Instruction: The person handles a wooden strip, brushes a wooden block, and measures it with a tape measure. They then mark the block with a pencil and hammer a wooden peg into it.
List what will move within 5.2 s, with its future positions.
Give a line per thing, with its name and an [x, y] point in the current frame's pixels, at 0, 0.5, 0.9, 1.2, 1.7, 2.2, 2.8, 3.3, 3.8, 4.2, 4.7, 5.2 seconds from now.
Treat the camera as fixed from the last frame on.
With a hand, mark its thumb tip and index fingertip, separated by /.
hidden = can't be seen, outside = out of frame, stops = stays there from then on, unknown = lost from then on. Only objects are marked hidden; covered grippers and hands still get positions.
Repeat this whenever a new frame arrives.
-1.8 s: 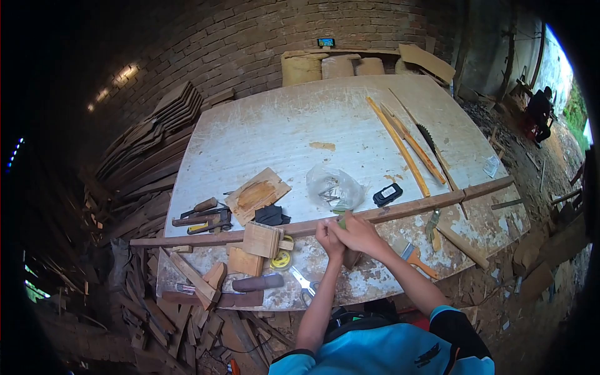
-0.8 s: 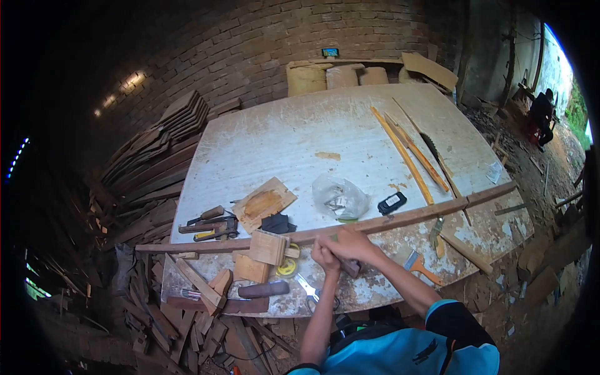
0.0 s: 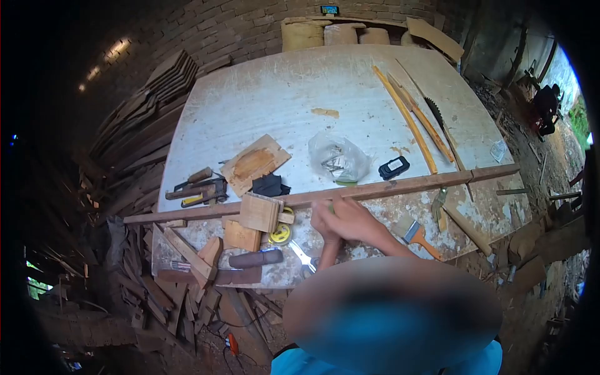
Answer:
dark grooved wooden block: [350, 230] [350, 227] [353, 232] [354, 228] [354, 229] [350, 226] [346, 226] [339, 224] [355, 237] [336, 241] [358, 223] [358, 212]
green-backed sandpaper: [331, 207] [362, 210] [372, 225] [367, 223] [375, 242] [374, 244] [362, 235] [351, 226] [347, 204] [368, 270] [390, 220] [393, 212]
left hand: [325, 203]/[331, 207] [328, 211]/[330, 215] [348, 211]/[345, 210] [336, 204]/[341, 207] [333, 206]/[340, 210] [327, 207]/[335, 205] [331, 208]/[335, 213] [331, 204]/[336, 213] [331, 198]/[339, 206] [308, 224]/[315, 222] [347, 239]/[344, 213] [355, 226]/[351, 205]
right hand: [322, 194]/[335, 204] [359, 184]/[347, 199] [388, 208]/[361, 206] [373, 236]/[358, 212] [371, 253]/[366, 213] [368, 252]/[364, 210] [356, 245]/[346, 197] [339, 242]/[337, 196] [341, 221]/[333, 182] [372, 286]/[359, 254] [391, 239]/[384, 201] [365, 240]/[365, 198]

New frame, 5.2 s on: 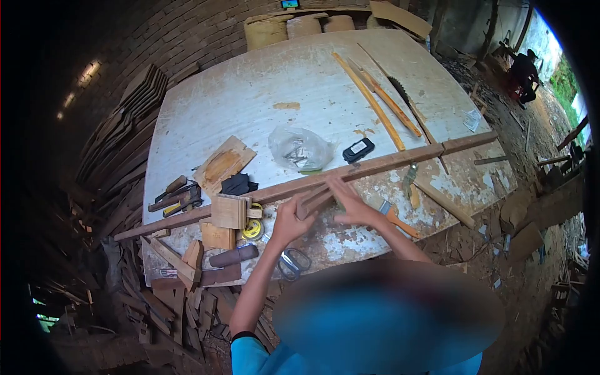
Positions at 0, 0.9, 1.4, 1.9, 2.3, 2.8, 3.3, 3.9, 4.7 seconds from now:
dark grooved wooden block: [316, 199] [339, 193] [335, 193] [333, 193] [344, 195] [339, 195] [338, 195] [336, 182] [342, 190]
green-backed sandpaper: [349, 195] [354, 182] [347, 184] [344, 190] [362, 191] [354, 194] [348, 198] [365, 183] [353, 197]
left hand: [314, 213]/[308, 192] [331, 207]/[333, 187] [332, 205]/[334, 185] [332, 205]/[334, 186] [342, 206]/[349, 189] [341, 202]/[346, 186] [337, 205]/[340, 189] [338, 192]/[330, 177] [337, 190]/[332, 178]
right hand: [330, 225]/[323, 184] [360, 196]/[351, 169] [353, 190]/[351, 179] [356, 193]/[351, 186] [363, 194]/[358, 190] [361, 199]/[358, 194] [363, 201]/[358, 195] [368, 185]/[365, 170] [352, 203]/[357, 189]

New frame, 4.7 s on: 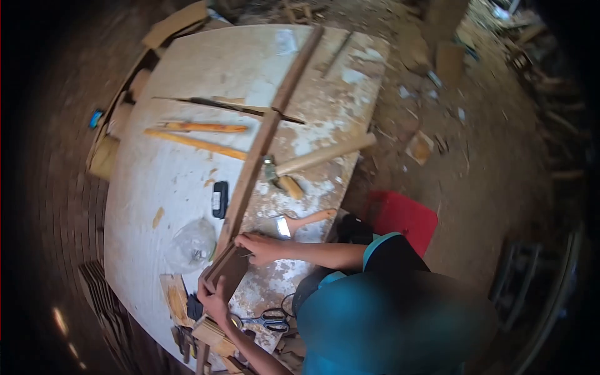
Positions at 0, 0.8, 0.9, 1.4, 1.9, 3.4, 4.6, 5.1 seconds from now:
dark grooved wooden block: [228, 270] [219, 276] [227, 275] [234, 263] [244, 257] [245, 257] [249, 266] [249, 266]
green-backed sandpaper: [246, 253] [230, 253] [228, 253] hidden hidden hidden [330, 111] [326, 100]
orange-handled paintbrush: [295, 223] [295, 223] [295, 223] [295, 223] [295, 223] [295, 223] [307, 237] [220, 291]
wooden-handled hammer: [314, 157] [314, 157] [314, 157] [314, 157] [314, 157] [314, 157] [349, 97] [345, 90]
left hand: [223, 277]/[213, 271] [228, 281]/[212, 273] [236, 280]/[218, 274] [246, 263]/[232, 264] [257, 260]/[240, 260] [257, 261]/[236, 259] [328, 229]/[314, 231] [230, 293]/[219, 293]
right hand: [250, 256]/[241, 246] [243, 247]/[216, 252] [246, 251]/[220, 256] [252, 249]/[223, 263] [251, 228]/[226, 244] [258, 237]/[235, 246] [348, 96]/[323, 97] [342, 94]/[324, 86]

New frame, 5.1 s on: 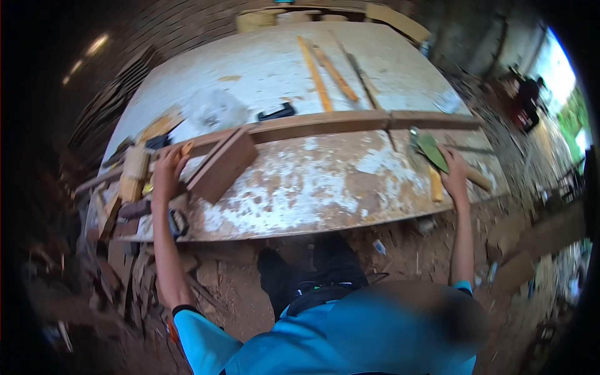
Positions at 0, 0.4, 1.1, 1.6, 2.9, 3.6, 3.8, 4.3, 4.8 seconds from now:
dark grooved wooden block: [223, 166] [223, 166] [286, 185] [285, 187] [282, 189] [270, 196] [280, 189] [273, 190] [277, 186]
green-backed sandpaper: [432, 152] [437, 146] [366, 163] stops
orange-handled paintbrush: [184, 152] [188, 169] [188, 169] [198, 171] [302, 185] [255, 175] [241, 194] [234, 206] [339, 172]
left hand: [186, 159]/[182, 147] [177, 151]/[191, 137] [283, 217]/[281, 200] [198, 175]/[189, 174] [262, 191]/[249, 164] [262, 222]/[236, 171] [258, 218]/[230, 169] [256, 226]/[219, 171] [262, 221]/[238, 174]
right hand: [444, 169]/[440, 146] [444, 163]/[445, 148] [394, 173]/[378, 161] [403, 162]/[390, 146] [305, 188]/[296, 179] [255, 197]/[242, 181] [240, 221]/[230, 205] [240, 209]/[221, 196] [329, 177]/[329, 174]

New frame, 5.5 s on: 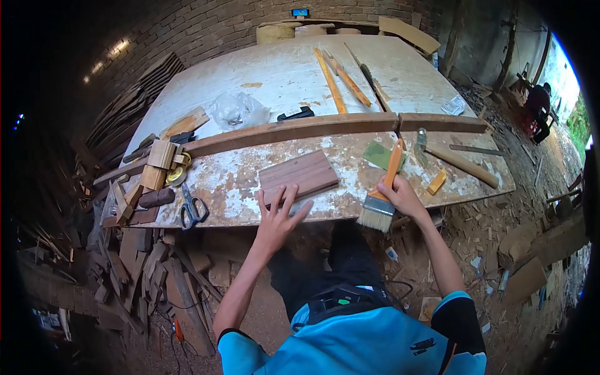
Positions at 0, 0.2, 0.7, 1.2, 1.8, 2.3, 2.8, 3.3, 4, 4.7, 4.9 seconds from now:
dark grooved wooden block: [298, 178] [297, 177] [297, 180] [294, 179] [312, 133] [306, 132] [311, 140] [305, 136] [309, 142] [318, 144] [310, 136]
orange-handled paintbrush: [385, 190] [386, 190] [387, 187] [353, 125] [363, 111] [330, 127] [316, 98] [325, 127] [343, 74] [321, 86] [319, 102]
left hand: [291, 218]/[309, 203] [291, 219]/[309, 205] [293, 224]/[309, 204] [279, 197]/[259, 160] [300, 95]/[311, 87] [279, 99]/[302, 91] [280, 104]/[304, 98] [276, 104]/[306, 96] [274, 104]/[302, 96] [282, 101]/[288, 94] [272, 99]/[285, 95]
right hand: [379, 187]/[379, 189] [379, 185]/[380, 189] [380, 187]/[380, 189] [345, 134]/[338, 132] [349, 113]/[343, 99] [321, 134]/[305, 124] [304, 97]/[290, 87] [324, 138]/[306, 136] [330, 78]/[323, 71] [303, 87]/[300, 69] [310, 105]/[301, 90]

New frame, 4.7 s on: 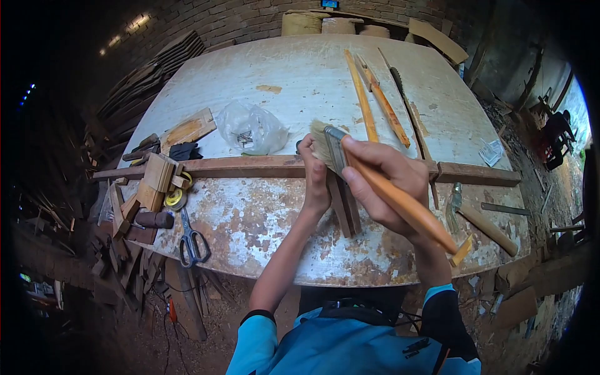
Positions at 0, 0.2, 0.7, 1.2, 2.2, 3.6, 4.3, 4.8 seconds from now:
dark grooved wooden block: [343, 195] [333, 183] [329, 181] [333, 183] [328, 163] [328, 156] [344, 177] [311, 198]
orange-handled paintbrush: [377, 182] [365, 191] [392, 236] [372, 178] [419, 199] [341, 177] [372, 164] [386, 200]
left hand: [309, 158]/[316, 134] [295, 147]/[312, 135] [289, 145]/[304, 134] [304, 147]/[304, 134] [299, 141]/[297, 137] [282, 144]/[307, 136] [316, 148]/[308, 139] [289, 141]/[318, 143]
right hand: [348, 171]/[349, 143] [350, 188]/[343, 166] [375, 234]/[367, 217] [350, 172]/[353, 148] [398, 189]/[397, 172] [327, 176]/[320, 163] [358, 165]/[359, 155] [357, 209]/[354, 202]

